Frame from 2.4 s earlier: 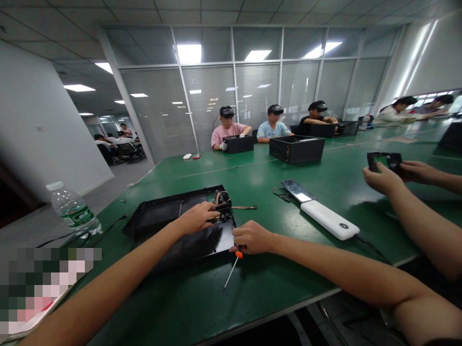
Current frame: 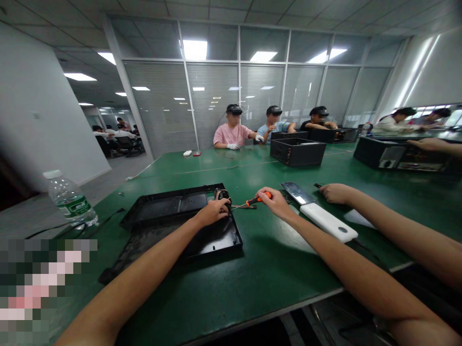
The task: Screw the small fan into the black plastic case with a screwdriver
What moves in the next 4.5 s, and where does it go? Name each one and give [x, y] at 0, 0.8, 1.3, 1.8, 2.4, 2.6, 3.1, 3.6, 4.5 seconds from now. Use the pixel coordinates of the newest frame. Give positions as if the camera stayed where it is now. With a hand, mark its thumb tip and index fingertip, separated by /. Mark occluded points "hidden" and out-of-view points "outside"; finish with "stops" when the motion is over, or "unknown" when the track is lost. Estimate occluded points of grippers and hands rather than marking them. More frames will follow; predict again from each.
orange-handled screwdriver: [250, 202] [244, 205] [233, 197] [239, 197] [234, 242] [235, 264] [234, 228] [273, 189] [237, 254]
black plastic case with fan and wires: [175, 206] [175, 206] [175, 206] [175, 206] [175, 200] [176, 201] [172, 194] [172, 244] [178, 241]
black plastic cover with gold strip: [180, 244] [180, 244] [180, 244] [180, 244] [181, 239] [183, 243] [187, 220] [195, 200] [195, 200]
left hand: [228, 215]/[231, 205] [228, 215]/[230, 213] [227, 215]/[231, 207] [227, 212]/[230, 204] [207, 208]/[210, 208] [191, 211]/[191, 212] [188, 206]/[188, 203] [191, 274]/[194, 269] [183, 219]/[188, 214]
right hand: [260, 194]/[258, 197] [252, 200]/[251, 202] [232, 186]/[237, 184] [240, 189]/[244, 190] [237, 242]/[237, 234] [236, 259]/[241, 252] [239, 229]/[238, 225] [272, 190]/[269, 193] [236, 251]/[236, 242]

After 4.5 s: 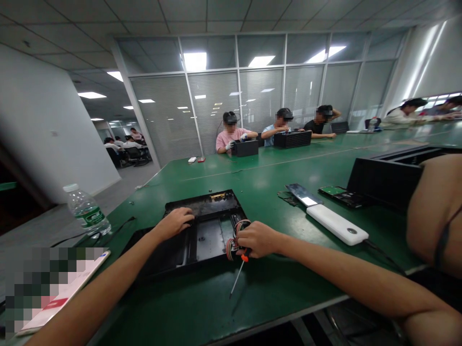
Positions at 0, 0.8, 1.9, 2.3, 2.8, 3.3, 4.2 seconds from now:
orange-handled screwdriver: [244, 259] [242, 261] [246, 240] [256, 202] [251, 204] [248, 203] [252, 186]
left hand: [190, 225]/[195, 220] [220, 209]/[222, 210] [235, 216]/[237, 219] [233, 217]/[238, 211] stops
right hand: [242, 255]/[243, 246] [238, 257]/[241, 248] [242, 239]/[240, 226] [264, 190]/[265, 195] [257, 196]/[257, 199] [251, 195]/[255, 197] [260, 178]/[264, 185]

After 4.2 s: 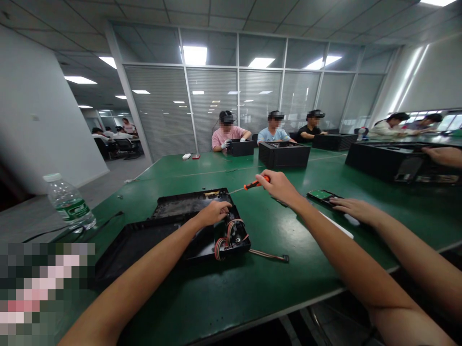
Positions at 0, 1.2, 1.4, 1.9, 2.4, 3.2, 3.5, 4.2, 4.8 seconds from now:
orange-handled screwdriver: [248, 186] [236, 201] [237, 202] [246, 222] [239, 282] [228, 232] [233, 240] [247, 262] [238, 259]
black plastic case with fan and wires: [175, 243] [175, 243] [175, 243] [176, 242] [182, 249] [176, 221] [176, 218] [177, 208] [177, 208]
black plastic cover with gold strip: [192, 204] [192, 204] [192, 204] [192, 204] [195, 203] [183, 190] [179, 223] [190, 249] [184, 244]
left hand: [225, 215]/[232, 210] [225, 216]/[224, 216] [226, 216]/[224, 217] [214, 218]/[210, 219] [201, 217]/[200, 215] [187, 206]/[188, 204] [176, 250]/[174, 248] [187, 232]/[189, 213] [193, 223]/[195, 210]
right hand: [256, 179]/[259, 185] [242, 210]/[242, 209] [240, 216]/[243, 211] [237, 228]/[242, 225] [233, 274]/[240, 265] [226, 230]/[226, 226] unknown

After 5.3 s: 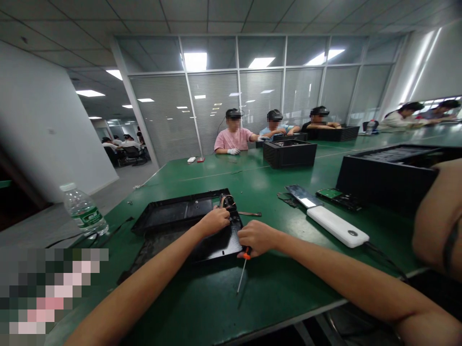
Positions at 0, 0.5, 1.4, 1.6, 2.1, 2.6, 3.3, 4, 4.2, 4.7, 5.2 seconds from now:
orange-handled screwdriver: [246, 257] [246, 257] [245, 254] [246, 211] [253, 206] [248, 207] [248, 206] [239, 200] [242, 203] [249, 185] [235, 257]
left hand: [229, 225]/[225, 226] [223, 224]/[222, 228] [236, 221]/[237, 224] [236, 221]/[237, 223] [234, 223]/[238, 213] [235, 222]/[239, 209] [234, 220]/[239, 211] [234, 220]/[240, 211] [235, 220]/[239, 211] [227, 228]/[232, 225] [208, 216]/[207, 216]
right hand: [241, 259]/[247, 247] [241, 260]/[248, 247] [241, 257]/[245, 245] [243, 222]/[244, 214] [260, 195]/[262, 198] [252, 201]/[254, 201] [251, 200]/[253, 200] [235, 193]/[241, 191] [240, 199]/[246, 197] [261, 187]/[260, 190] [235, 252]/[231, 250]

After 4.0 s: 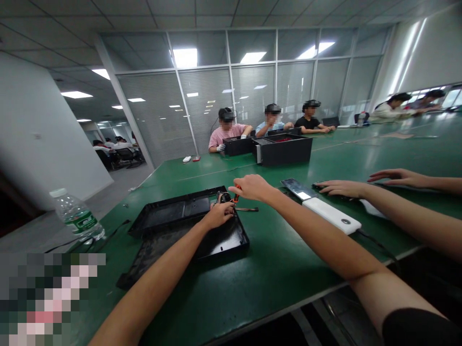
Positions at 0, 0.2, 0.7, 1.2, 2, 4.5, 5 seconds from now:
orange-handled screwdriver: [235, 197] [238, 200] [244, 181] [233, 253] [226, 260] [227, 260] hidden
left hand: [231, 217]/[236, 208] [232, 217]/[236, 208] [225, 225]/[229, 222] [205, 214]/[204, 214] [206, 222]/[200, 217] stops
right hand: [231, 190]/[237, 187] [235, 195]/[242, 193] [256, 182]/[255, 186] [233, 248]/[229, 247] [217, 260]/[221, 257] [217, 258]/[220, 255] unknown

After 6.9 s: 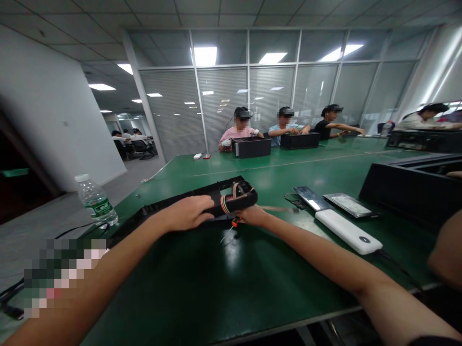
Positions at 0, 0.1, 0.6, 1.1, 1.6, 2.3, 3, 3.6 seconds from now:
orange-handled screwdriver: [235, 224] [244, 218] [274, 199] [249, 213] [249, 214] [250, 213] [251, 197] [256, 208]
black plastic case with fan and wires: [189, 209] [186, 232] [191, 250] stops
black plastic cover with gold strip: [202, 217] [211, 199] [208, 208] stops
left hand: [214, 218]/[214, 215] [216, 247]/[215, 243] [220, 277]/[220, 270] [194, 230]/[198, 233] [243, 216]/[241, 214] stops
right hand: [237, 222]/[239, 219] [243, 211]/[243, 210] [278, 199]/[278, 201] [250, 220]/[251, 219] [250, 219]/[252, 220] [249, 219]/[251, 220] [259, 201]/[258, 202] [262, 204]/[261, 204]

